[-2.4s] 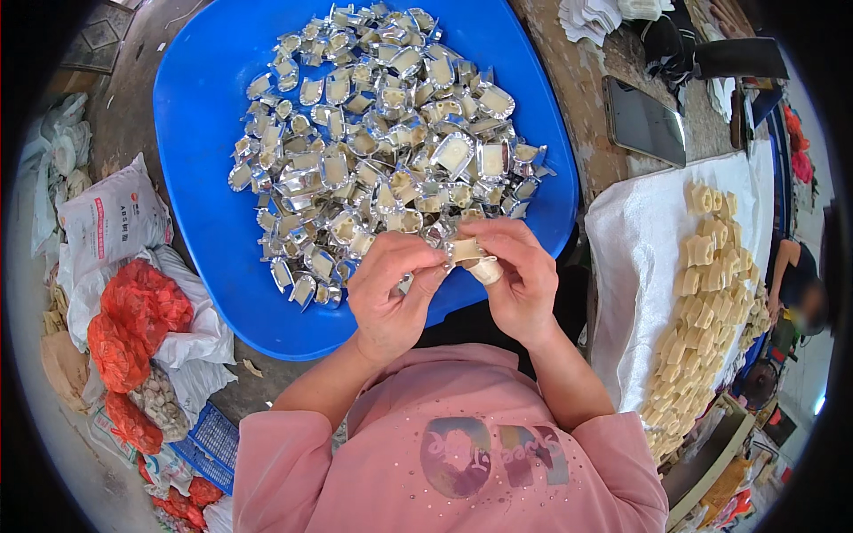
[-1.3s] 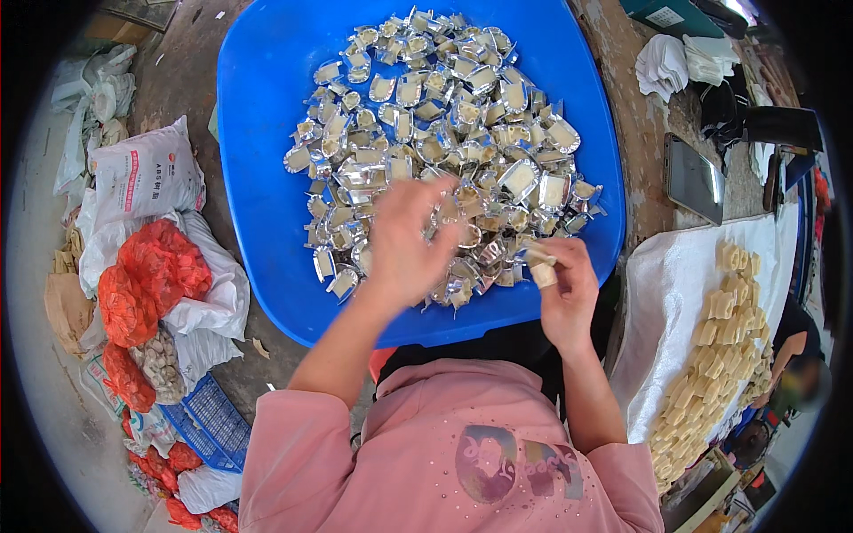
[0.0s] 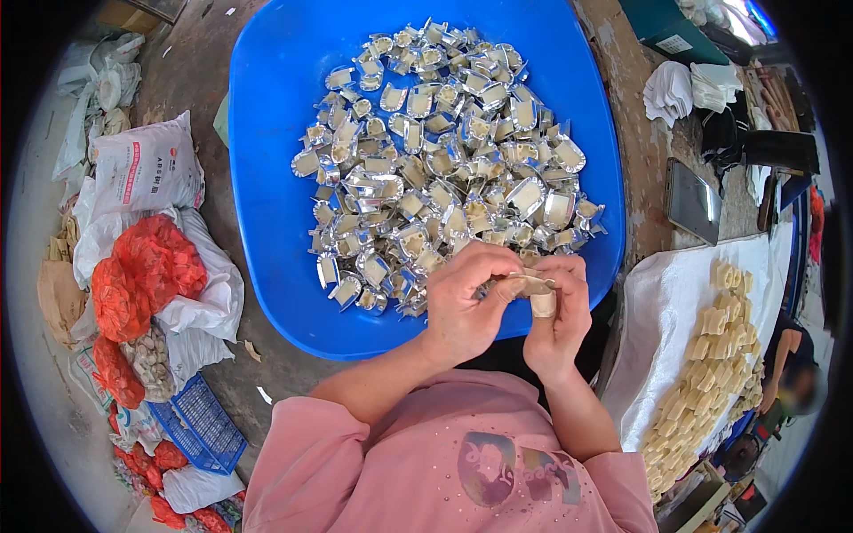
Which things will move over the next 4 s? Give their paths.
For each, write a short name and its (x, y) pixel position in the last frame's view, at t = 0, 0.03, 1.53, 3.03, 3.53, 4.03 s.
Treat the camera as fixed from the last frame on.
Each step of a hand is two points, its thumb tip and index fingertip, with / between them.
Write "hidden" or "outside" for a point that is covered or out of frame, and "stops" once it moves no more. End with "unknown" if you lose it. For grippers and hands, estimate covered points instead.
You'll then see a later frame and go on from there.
silver-edged cream plastic piece: hidden hidden (396, 85) (523, 273) (535, 274) (536, 266)
left hand: (515, 279)/(514, 269) (517, 281)/(516, 271) (403, 123)/(410, 98) (512, 281)/(510, 273) (532, 273)/(528, 264) (529, 269)/(525, 253)
right hand: (529, 288)/(537, 272) (529, 287)/(536, 272) (539, 284)/(543, 267) (531, 285)/(545, 268) (542, 282)/(550, 266) (547, 278)/(557, 258)

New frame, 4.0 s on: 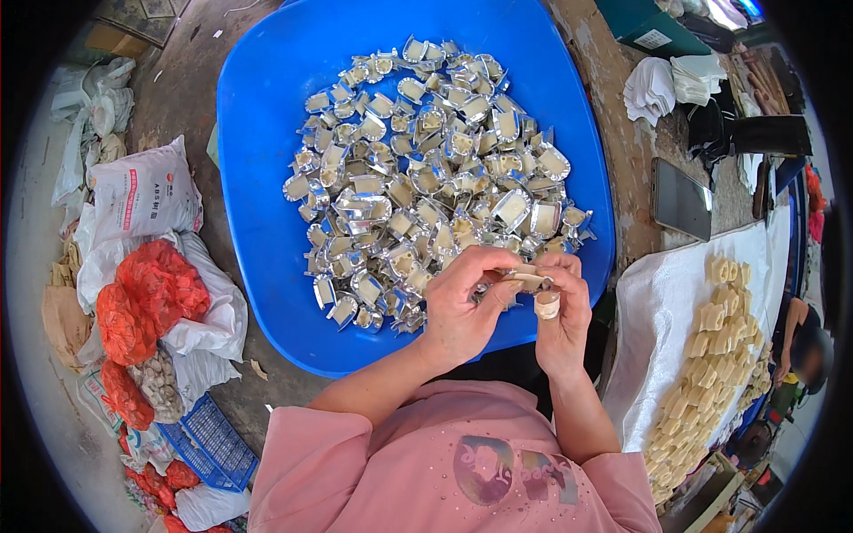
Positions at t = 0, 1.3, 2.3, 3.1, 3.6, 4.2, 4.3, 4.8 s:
silver-edged cream plastic piece: (525, 278) (510, 254) hidden hidden hidden hidden hidden hidden
silver-edged cream plastic piece: hidden hidden (523, 279) (522, 312) (528, 302) (515, 317) (518, 315) (520, 311)
left hand: (517, 282)/(511, 267) (347, 142)/(341, 120) (505, 287)/(506, 271) (519, 317)/(520, 305) (513, 314)/(507, 293) (513, 314)/(511, 310) (515, 317)/(512, 309) (507, 315)/(499, 287)
right hand: (534, 291)/(543, 271) (538, 269)/(534, 244) (514, 285)/(524, 256) (520, 311)/(533, 289) (524, 303)/(537, 272) (517, 310)/(536, 298) (520, 310)/(538, 297) (526, 305)/(545, 292)

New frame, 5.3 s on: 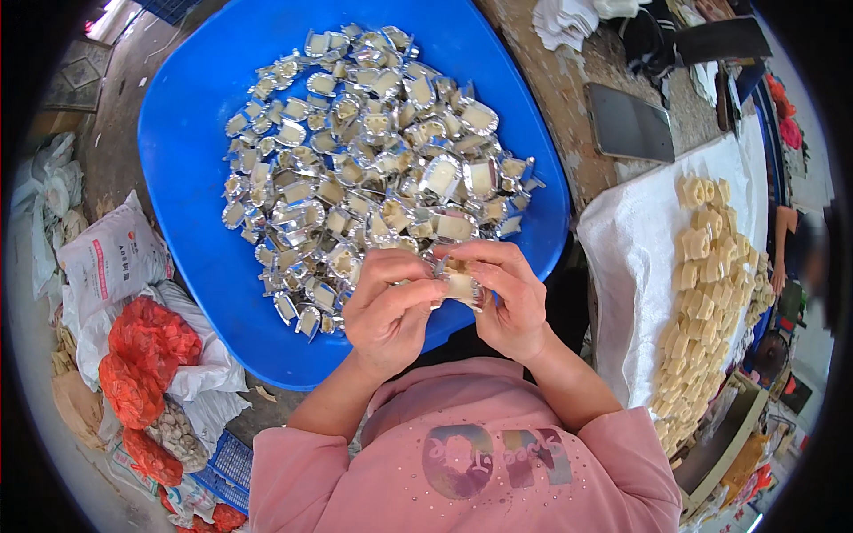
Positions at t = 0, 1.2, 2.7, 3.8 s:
silver-edged cream plastic piece: (458, 282) (452, 223) stops
silver-edged cream plastic piece: hidden (321, 106) (414, 240) (436, 249)
left hand: (442, 287)/(440, 284) (321, 109)/(316, 98) (403, 265)/(399, 233) (424, 267)/(422, 248)
right hand: (463, 281)/(465, 265) (485, 265)/(486, 236) (457, 271)/(453, 255) (456, 266)/(456, 255)

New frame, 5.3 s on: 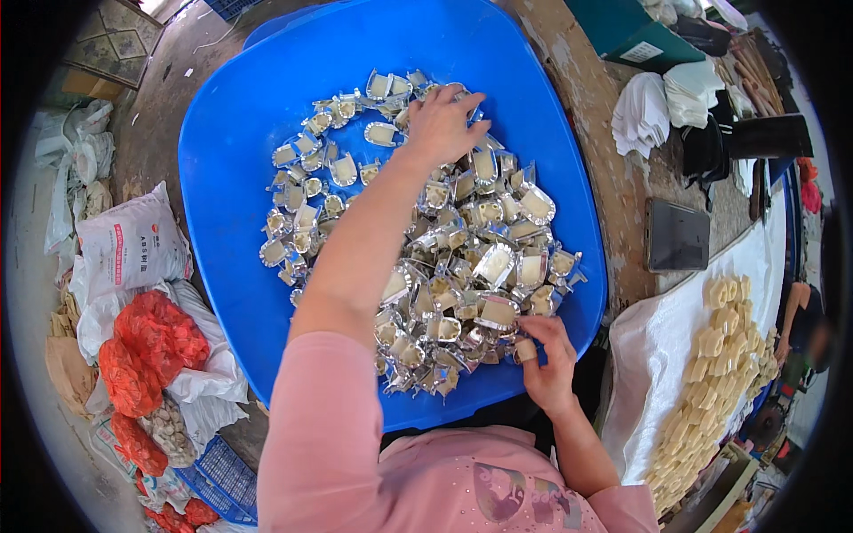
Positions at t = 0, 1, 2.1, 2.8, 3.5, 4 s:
silver-edged cream plastic piece: hidden hidden (330, 195) (409, 294) (511, 366) (511, 370)
left hand: (478, 127)/(479, 96) (325, 206)/(327, 169) (329, 206)/(323, 185) (359, 281)/(385, 305) (486, 381)/(487, 359) (500, 375)/(499, 363)
right hand: (523, 342)/(528, 326) (525, 342)/(525, 322) (527, 340)/(526, 326) (515, 347)/(518, 333) (526, 368)/(536, 369) (517, 371)/(526, 364)

